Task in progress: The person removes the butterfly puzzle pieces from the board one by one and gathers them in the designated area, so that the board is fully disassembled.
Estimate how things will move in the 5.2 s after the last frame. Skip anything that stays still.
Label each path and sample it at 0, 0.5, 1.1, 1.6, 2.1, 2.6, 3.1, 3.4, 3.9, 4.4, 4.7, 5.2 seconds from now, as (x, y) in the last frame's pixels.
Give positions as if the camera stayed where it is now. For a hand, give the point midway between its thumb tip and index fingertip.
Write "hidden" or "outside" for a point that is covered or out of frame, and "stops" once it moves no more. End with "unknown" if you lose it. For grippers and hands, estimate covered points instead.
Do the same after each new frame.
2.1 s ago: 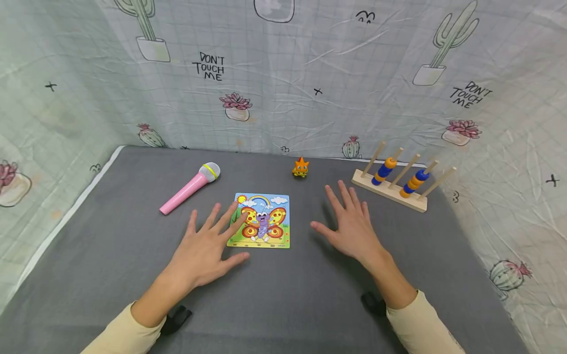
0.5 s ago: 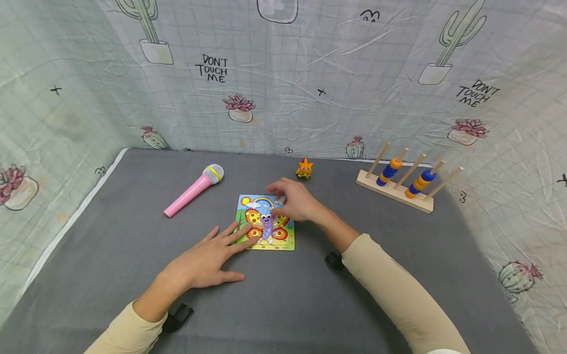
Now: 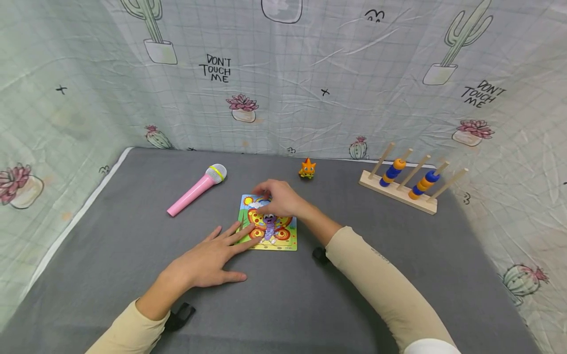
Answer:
jigsaw piece with yellow sun: (251, 204) (251, 203) (251, 203) (253, 203) (254, 203) (254, 202) (256, 202) (263, 202) (283, 199) (302, 201) (307, 203) (309, 204)
right hand: (252, 203) (248, 205) (248, 207) (250, 207) (251, 207) (252, 206) (255, 205) (263, 204) (282, 202) (302, 203) (308, 203) (310, 205)

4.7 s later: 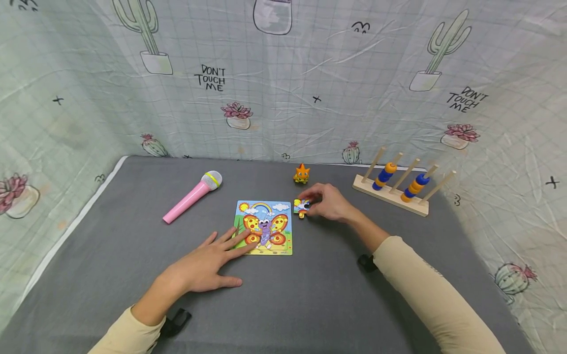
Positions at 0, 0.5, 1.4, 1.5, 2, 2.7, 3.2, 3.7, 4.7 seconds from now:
right hand: (302, 207) (305, 209) (304, 208) (304, 208) (304, 208) (303, 207) (289, 202) (264, 204) (256, 215)

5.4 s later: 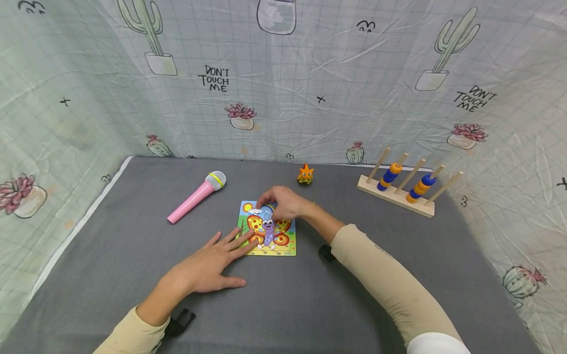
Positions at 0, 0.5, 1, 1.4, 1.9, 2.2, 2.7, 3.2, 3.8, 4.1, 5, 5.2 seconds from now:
blue jigsaw piece with rainbow: (267, 210) (267, 210) (267, 209) (267, 210) (267, 210) (267, 210) (268, 210) (279, 208) (295, 205) (303, 206) (323, 206) (327, 206)
right hand: (263, 214) (264, 215) (265, 211) (265, 213) (264, 213) (264, 213) (266, 212) (277, 209) (295, 207) (302, 207) (323, 206) (326, 207)

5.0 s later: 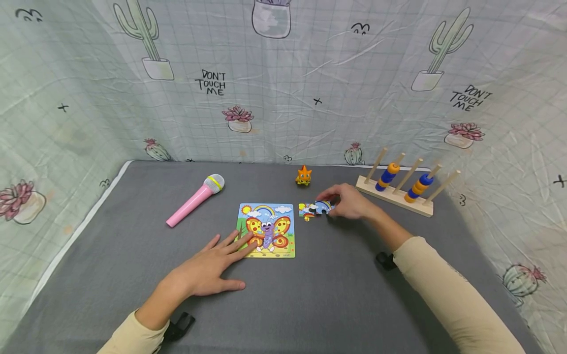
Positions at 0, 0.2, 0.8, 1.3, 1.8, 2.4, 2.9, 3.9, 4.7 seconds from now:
right hand: (321, 207) (324, 208) (326, 211) (326, 211) (326, 211) (322, 206) (307, 204) (278, 216) (277, 221)

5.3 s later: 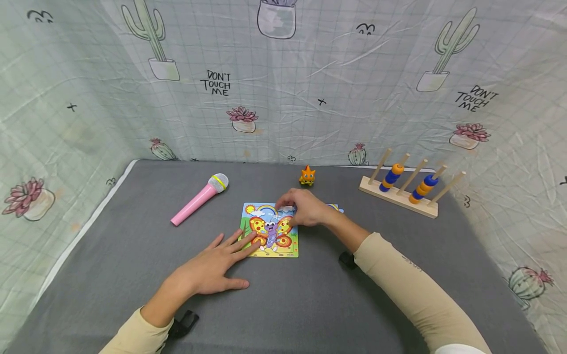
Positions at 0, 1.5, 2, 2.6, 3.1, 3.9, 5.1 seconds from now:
jigsaw piece with cloud and wing tip: (287, 211) (286, 211) (288, 210) (297, 211) (312, 211) (336, 209) (352, 210)
right hand: (280, 218) (282, 215) (284, 214) (294, 213) (311, 211) (335, 208) (350, 210)

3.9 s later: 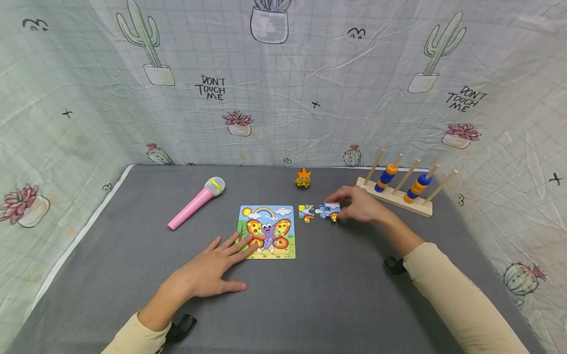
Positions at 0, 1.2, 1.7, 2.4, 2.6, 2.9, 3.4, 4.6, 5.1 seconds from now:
jigsaw piece with cloud and wing tip: (332, 209) (348, 210) stops
right hand: (331, 209) (346, 211) (346, 211) (346, 211) (345, 210) (334, 208) (301, 214) (253, 227) (249, 230)

